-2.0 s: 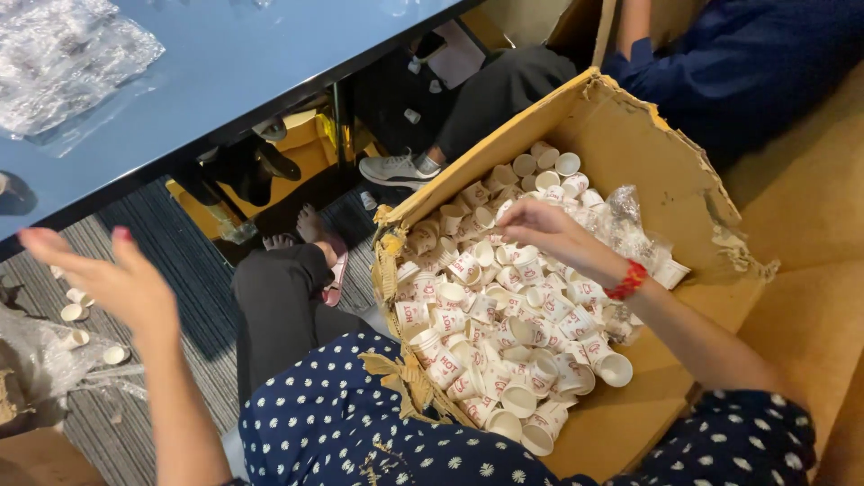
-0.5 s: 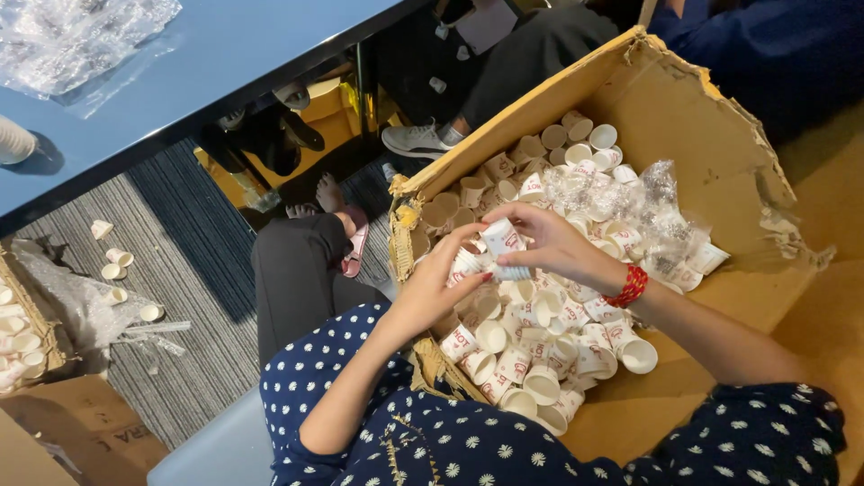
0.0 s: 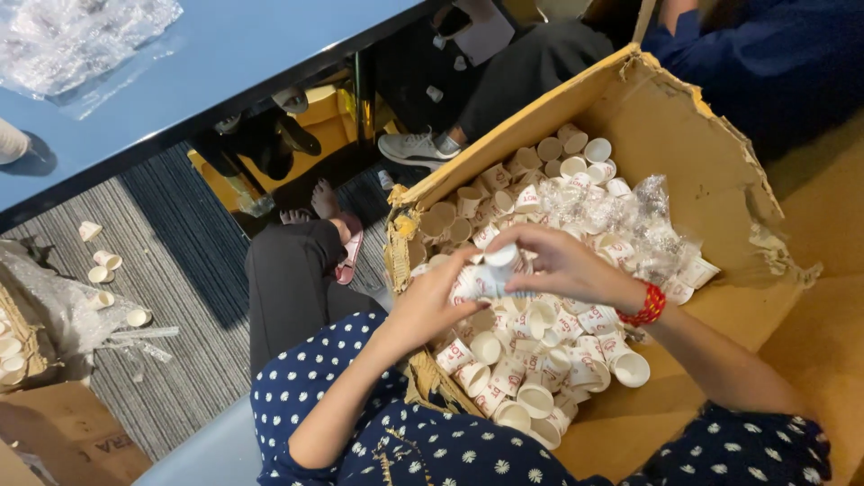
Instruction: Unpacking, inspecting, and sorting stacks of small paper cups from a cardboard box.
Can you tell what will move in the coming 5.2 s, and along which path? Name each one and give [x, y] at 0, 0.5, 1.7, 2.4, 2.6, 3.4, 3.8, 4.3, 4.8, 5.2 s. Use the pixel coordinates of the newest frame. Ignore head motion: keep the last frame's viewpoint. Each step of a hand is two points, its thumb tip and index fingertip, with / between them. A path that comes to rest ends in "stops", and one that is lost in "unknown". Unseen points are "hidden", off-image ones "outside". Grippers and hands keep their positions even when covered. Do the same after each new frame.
stack of nested white paper cups: [471, 283] [479, 277] [465, 283] [467, 287] [492, 282] [490, 287] [473, 268] [479, 275] [476, 280] [476, 273]
small white paper cup: [501, 265] [521, 237] hidden hidden hidden hidden hidden hidden hidden hidden
small white paper cup: hidden hidden hidden hidden hidden [509, 249] [517, 217] hidden hidden hidden
left hand: [484, 305]/[477, 252] [484, 302]/[482, 252] [485, 302]/[470, 252] [491, 302]/[480, 266] [510, 306]/[500, 246] [503, 316]/[499, 263] [488, 288]/[481, 232] [495, 297]/[489, 239] [494, 299]/[490, 245] [494, 292]/[484, 234]
right hand: [507, 280]/[489, 245] [526, 264]/[512, 210] [479, 259]/[476, 231] [522, 250]/[515, 238] [532, 264]/[518, 261] [500, 289]/[490, 273] [534, 246]/[510, 228] [513, 258]/[493, 231] [520, 322]/[506, 291] [524, 223]/[510, 225]

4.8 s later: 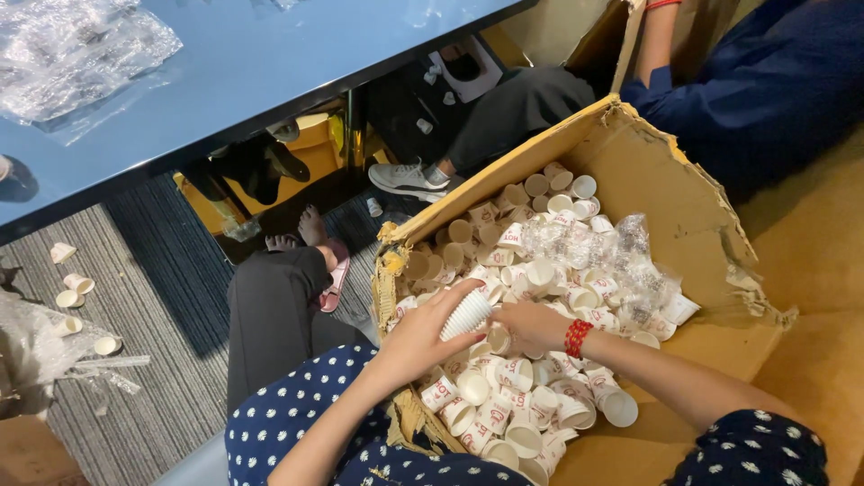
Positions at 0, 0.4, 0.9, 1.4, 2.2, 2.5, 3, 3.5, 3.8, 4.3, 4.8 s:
stack of nested white paper cups: [463, 317] [463, 310] [465, 315] [466, 313] [464, 308] [465, 309] [470, 312] [471, 311] [480, 321] [465, 301] [465, 301]
small white paper cup: hidden hidden hidden hidden hidden hidden hidden [522, 275] [509, 299] hidden hidden
left hand: [481, 337]/[478, 282] [481, 330]/[472, 271] [481, 336]/[478, 275] [479, 336]/[475, 277] [478, 334]/[462, 259] [481, 328]/[475, 271] [480, 335]/[481, 276] [482, 333]/[480, 275] [481, 350]/[485, 278] [479, 325]/[475, 265] [474, 327]/[470, 256]
right hand: [506, 355]/[491, 323] [510, 259]/[497, 260] [498, 282]/[483, 291] [495, 341]/[489, 323] [503, 274]/[489, 281] [505, 270]/[487, 276] [503, 339]/[496, 322] [524, 274]/[514, 273] [506, 297]/[503, 292] [504, 274]/[496, 267] [488, 309]/[474, 266]

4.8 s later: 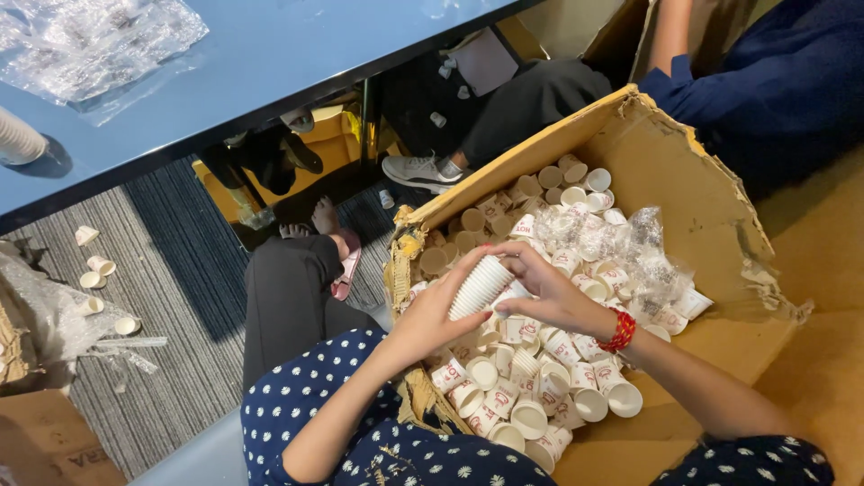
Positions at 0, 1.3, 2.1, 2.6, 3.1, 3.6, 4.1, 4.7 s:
stack of nested white paper cups: [477, 289] [471, 285] [477, 295] [460, 302] [261, 201] [126, 97] [117, 100] [117, 100]
left hand: [486, 315]/[482, 245] [483, 315]/[479, 240] [486, 324]/[492, 252] [469, 302]/[456, 232] [269, 240]/[238, 172] [137, 107]/[78, 83] [173, 170]/[39, 147] [234, 247]/[129, 237]
right hand: [500, 298]/[486, 254] [506, 269]/[497, 251] [533, 224]/[518, 213] [496, 321]/[460, 272] [305, 244]/[273, 190] [186, 146]/[156, 123] [456, 93]/[455, 86] [445, 261]/[450, 252]

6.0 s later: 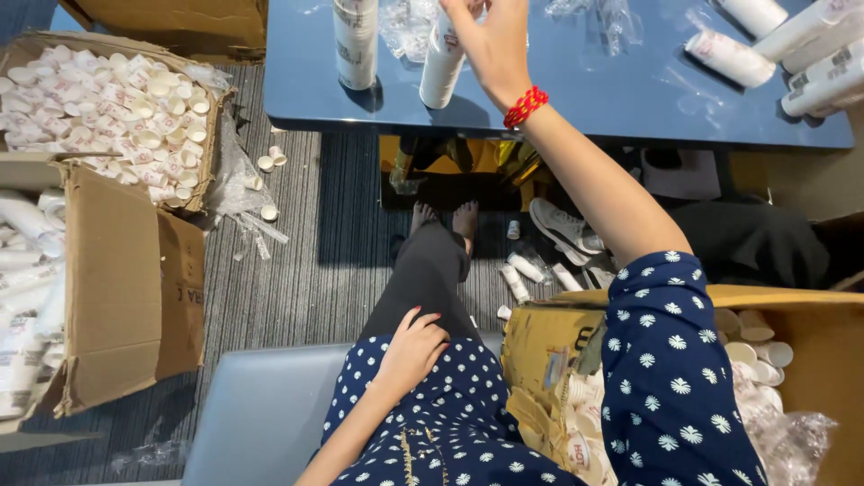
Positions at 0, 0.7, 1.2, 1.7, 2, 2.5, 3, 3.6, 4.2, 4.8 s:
stack of nested white paper cups: [444, 57] [444, 57] [444, 57] [444, 57] [444, 57] [444, 57] [444, 57] [446, 56] [529, 307] [482, 321]
clear plastic sleeve: hidden hidden hidden [537, 278] [495, 222] [472, 14] [455, 20] [445, 44] [529, 307] [484, 310]
left hand: [446, 346]/[444, 341] [438, 336]/[437, 333] [441, 273]/[451, 259] [497, 231]/[492, 226] [429, 157]/[435, 159] [428, 31]/[436, 13] [418, 43]/[415, 54] [417, 84]/[405, 81] [536, 188]/[532, 192] [514, 297]/[500, 219]
right hand: outside/[457, 2] [506, 32]/[537, 17] unknown

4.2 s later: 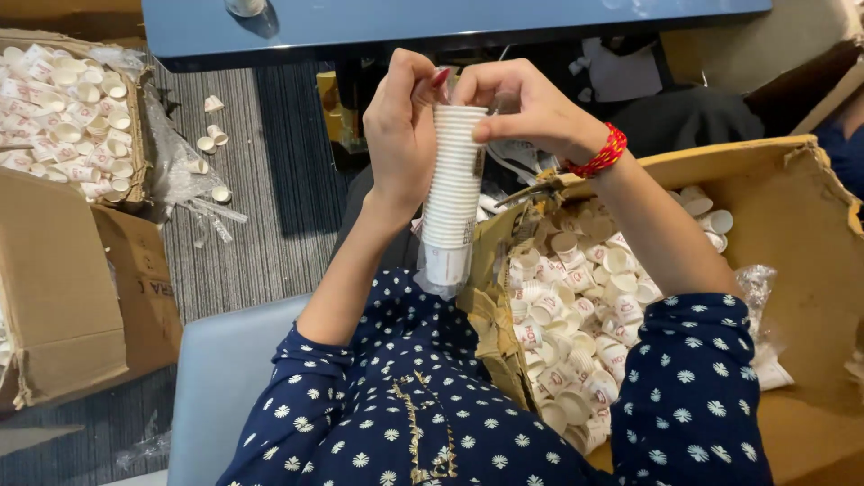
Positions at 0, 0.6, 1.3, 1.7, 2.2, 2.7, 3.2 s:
stack of nested white paper cups: [452, 196] [416, 225] [416, 201] [410, 263] [446, 215] [273, 5] outside
clear plastic sleeve: [452, 196] [416, 214] [416, 197] [410, 263] [446, 215] [273, 5] outside
left hand: [431, 73]/[427, 77] [436, 188]/[413, 122] [438, 210]/[410, 180] [399, 211]/[416, 169] [412, 214]/[405, 173] [299, 30]/[258, 13] [299, 30]/[259, 15]
right hand: [474, 130]/[461, 112] [457, 182]/[446, 166] [435, 207]/[430, 182] [447, 205]/[440, 208] [444, 218]/[424, 184] [565, 220]/[542, 201] [553, 294]/[556, 259]

